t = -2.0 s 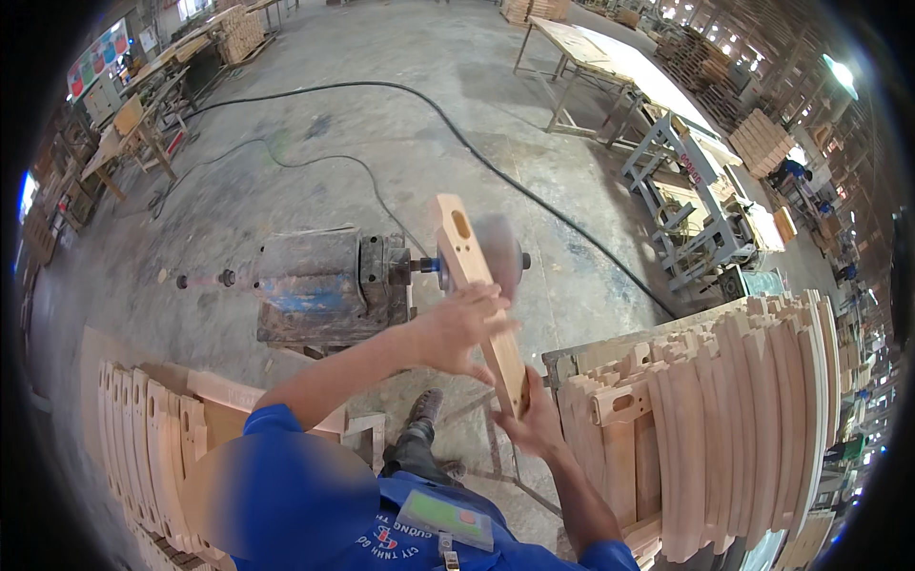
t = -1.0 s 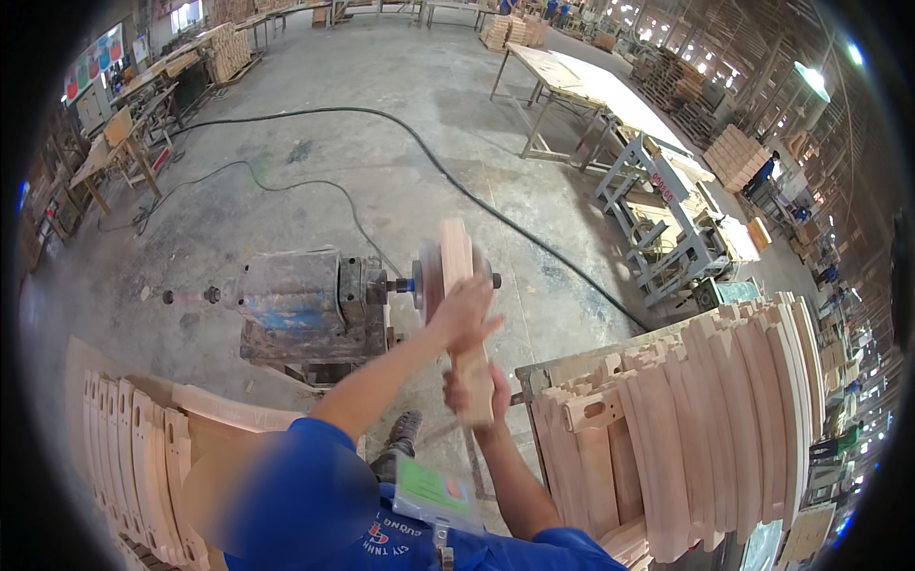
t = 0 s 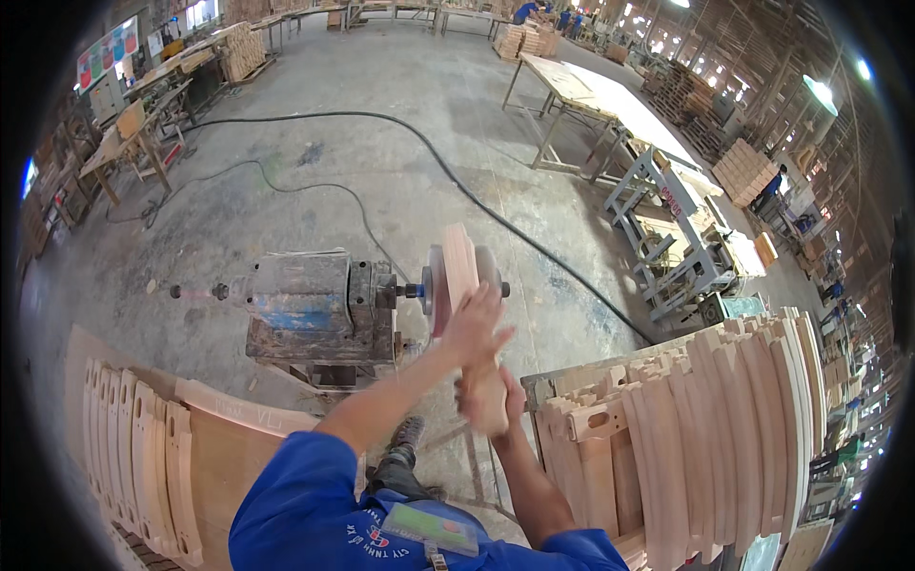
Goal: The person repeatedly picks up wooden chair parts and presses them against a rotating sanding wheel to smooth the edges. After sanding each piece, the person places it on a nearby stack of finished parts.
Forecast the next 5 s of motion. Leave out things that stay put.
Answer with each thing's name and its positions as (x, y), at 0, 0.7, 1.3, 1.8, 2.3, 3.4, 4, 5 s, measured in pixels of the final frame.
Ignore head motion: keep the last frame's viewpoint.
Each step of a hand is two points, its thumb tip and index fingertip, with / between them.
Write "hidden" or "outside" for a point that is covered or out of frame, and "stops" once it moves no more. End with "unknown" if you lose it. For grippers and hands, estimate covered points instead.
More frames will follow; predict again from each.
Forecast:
curved slotted wooden chair part: (475, 331) (492, 374) (484, 367) (488, 368) (408, 387) (194, 486) (179, 463) (179, 463)
left hand: (510, 331)/(501, 298) (484, 335)/(475, 326) (501, 345)/(506, 337) (502, 351)/(509, 340) (413, 378)/(398, 340) (206, 483)/(188, 459) (203, 438)/(184, 426) (573, 439)/(572, 428)
right hand: (506, 363)/(465, 371) (494, 455)/(480, 431) (472, 452)/(490, 425) (475, 451)/(494, 427) (453, 470)/(448, 450) (430, 449)/(425, 428) (467, 496)/(469, 470) (552, 500)/(557, 478)

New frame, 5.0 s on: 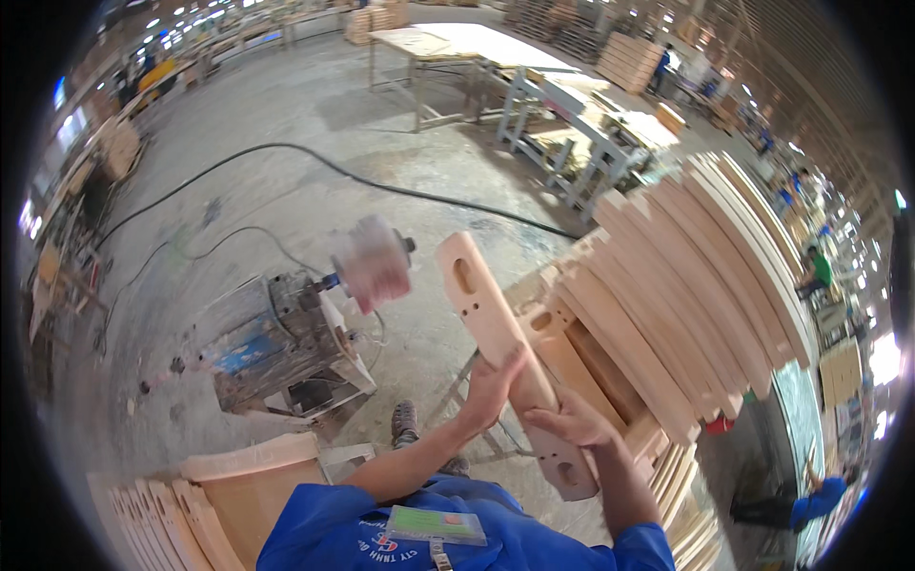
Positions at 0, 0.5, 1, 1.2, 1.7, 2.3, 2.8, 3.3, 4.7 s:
curved slotted wooden chair part: (515, 364) (401, 286) (399, 310) (395, 307) (417, 336) (409, 328) (409, 338) (397, 287) (407, 328)
left hand: (517, 348)/(516, 340) (417, 286)/(389, 264) (435, 356)/(418, 324) (434, 328)/(418, 298) (455, 353)/(449, 322) (443, 370)/(433, 339) (454, 356)/(445, 329) (412, 320)/(394, 293) (399, 299)/(369, 277)
right hand: (527, 415)/(526, 393) (422, 383)/(450, 332) (432, 413)/(449, 362) (421, 396)/(429, 364) (470, 388)/(437, 395) (437, 412)/(446, 373) (475, 389)/(430, 410) (426, 371)/(446, 328) (438, 407)/(433, 372)

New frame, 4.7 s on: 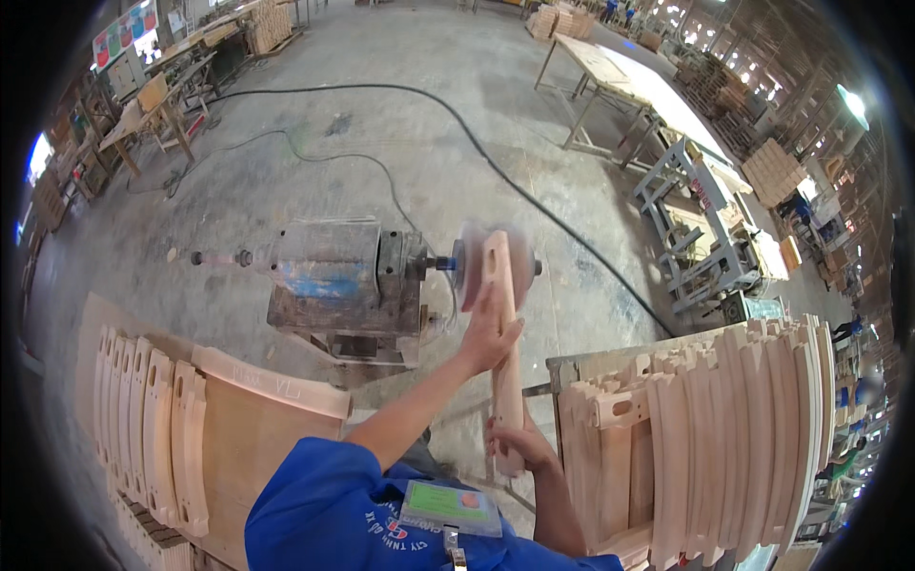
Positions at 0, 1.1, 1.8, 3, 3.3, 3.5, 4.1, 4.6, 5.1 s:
curved slotted wooden chair part: (505, 350) (517, 295) (507, 270) (508, 261) (510, 341) (517, 356) (513, 350) (502, 340) (274, 421)
left hand: (512, 321)/(495, 284) (517, 294)/(528, 268) (518, 301)/(513, 265) (522, 297)/(514, 261) (516, 359)/(514, 334) (510, 326)/(506, 305) (527, 329)/(538, 312) (506, 327)/(490, 289) (341, 386)/(294, 348)
right hand: (491, 435)/(500, 398) (537, 366)/(499, 341) (507, 360)/(528, 311) (509, 355)/(517, 305) (499, 450)/(529, 409) (509, 444)/(512, 409) (502, 436)/(520, 399) (492, 435)/(528, 397) (426, 464)/(426, 413)

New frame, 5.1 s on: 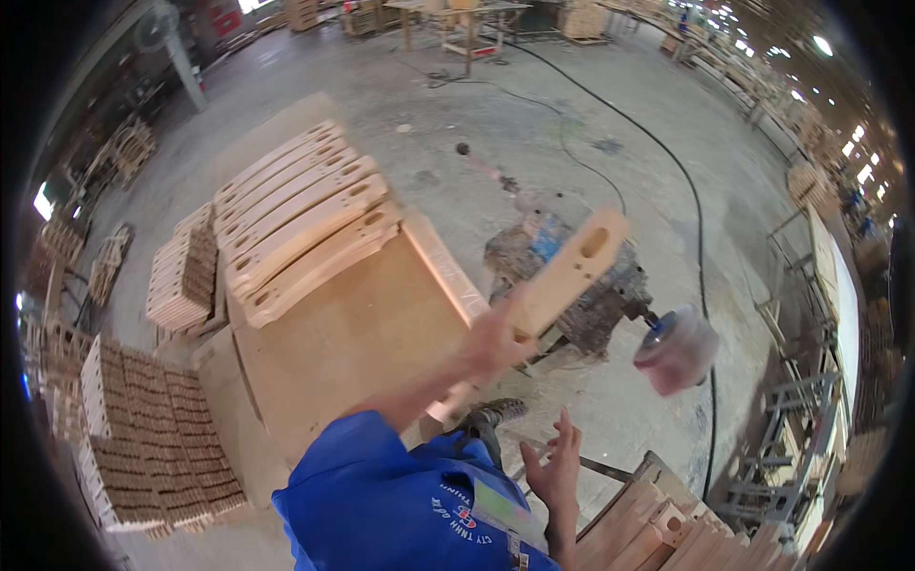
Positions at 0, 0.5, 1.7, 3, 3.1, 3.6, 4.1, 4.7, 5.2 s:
curved slotted wooden chair part: (522, 317) (314, 246) (374, 251) stops
curved slotted wooden chair part: hidden hidden (651, 497) (666, 361) (637, 406) (674, 373) (677, 360) (689, 362) (637, 424)
left hand: (531, 338)/(523, 281) (322, 252)/(320, 221) (675, 486)/(670, 483) (675, 372)/(691, 368) (630, 415)/(643, 412) (644, 391)/(661, 367) (687, 371)/(695, 360) (657, 384)/(675, 359) (649, 399)/(654, 379)
right hand: (523, 448)/(565, 411) (547, 480)/(572, 451) (616, 529)/(633, 518) (653, 389)/(640, 375) (608, 450)/(596, 430) (614, 417)/(654, 411) (662, 381)/(652, 369) (629, 410)/(668, 404) (576, 487)/(585, 473)

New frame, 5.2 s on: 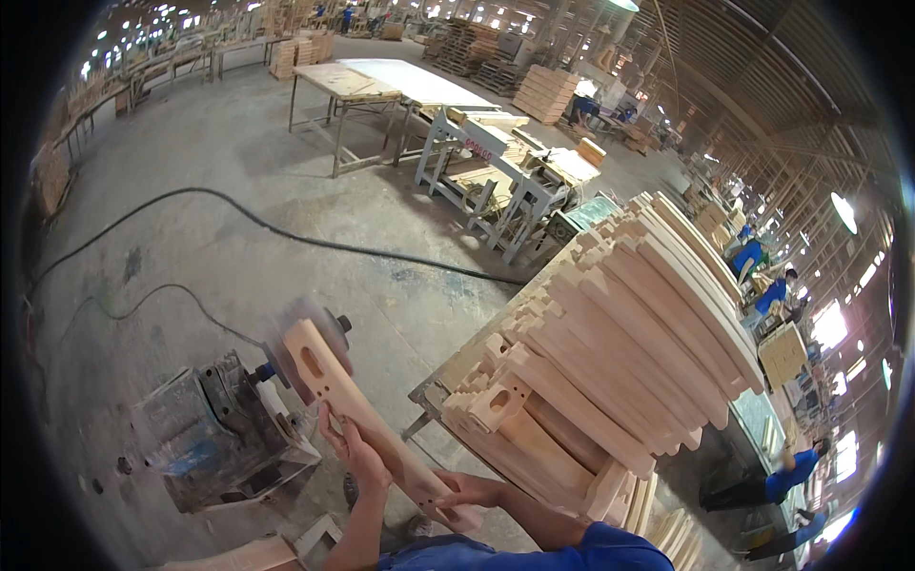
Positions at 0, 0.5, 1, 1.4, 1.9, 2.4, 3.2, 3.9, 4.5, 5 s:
curved slotted wooden chair part: (369, 431) (350, 412) (365, 411) (364, 401) (350, 401) (344, 398) (371, 454) (330, 380) (320, 353) (326, 366)
left hand: (342, 420)/(323, 403) (366, 418)/(343, 391) (399, 407)/(389, 389) (380, 397)/(375, 386) (374, 405)/(371, 393) (370, 408)/(334, 378) (399, 460)/(431, 447) (378, 395)/(358, 367) (357, 393)/(347, 368) (365, 359)/(357, 348)
right hand: (431, 503)/(418, 479) (419, 500)/(407, 475) (412, 487)/(409, 478) (416, 477)/(413, 453) (407, 491)/(402, 466) (406, 487)/(406, 455) (470, 504)/(443, 493) (384, 438)/(358, 434) (384, 429)/(362, 393) (370, 411)/(337, 406)

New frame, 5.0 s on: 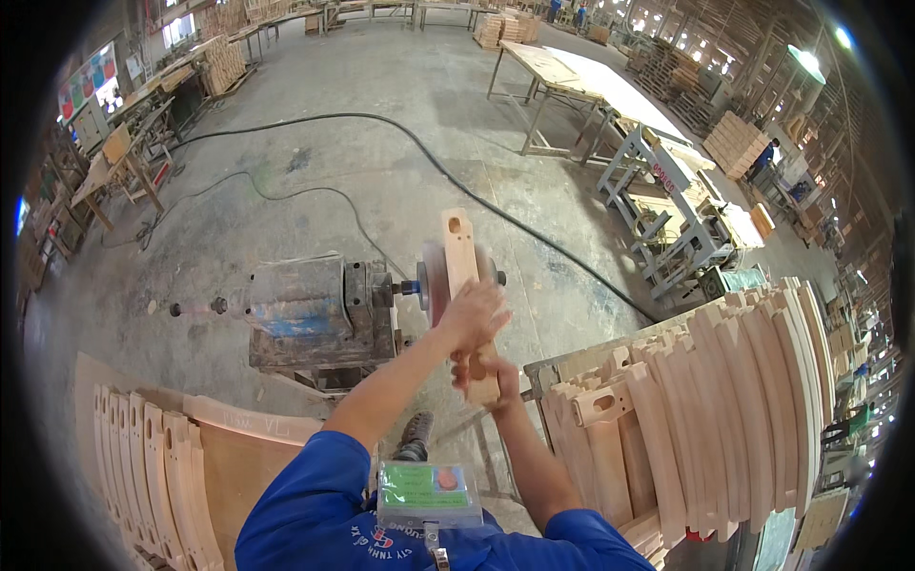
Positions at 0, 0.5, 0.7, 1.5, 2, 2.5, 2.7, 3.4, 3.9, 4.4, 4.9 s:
curved slotted wooden chair part: (469, 307) (460, 275) (474, 331) (482, 358) (485, 355) (345, 381) (262, 466) hidden hidden hidden hidden
curved slotted wooden chair part: hidden hidden hidden hidden hidden hidden hidden hidden (742, 426) (559, 440) (473, 301)
left hand: (505, 317)/(501, 305) (478, 317)/(475, 292) (485, 379)/(482, 351) (500, 356)/(505, 350) (502, 351)/(504, 333) (383, 389)/(324, 369) (286, 470)/(236, 449) (197, 469)/(173, 452) (400, 398)/(402, 382) (557, 406)/(558, 397) (489, 318)/(477, 285)
right hand: (489, 359)/(462, 343) (479, 364)/(486, 319) (487, 419)/(492, 379) (488, 451)/(506, 407) (487, 449)/(507, 409) (399, 496)/(396, 442) (414, 515)/(391, 469) (500, 489)/(502, 456) (745, 447)/(773, 426) (556, 484)/(567, 447) (471, 383)/(507, 346)

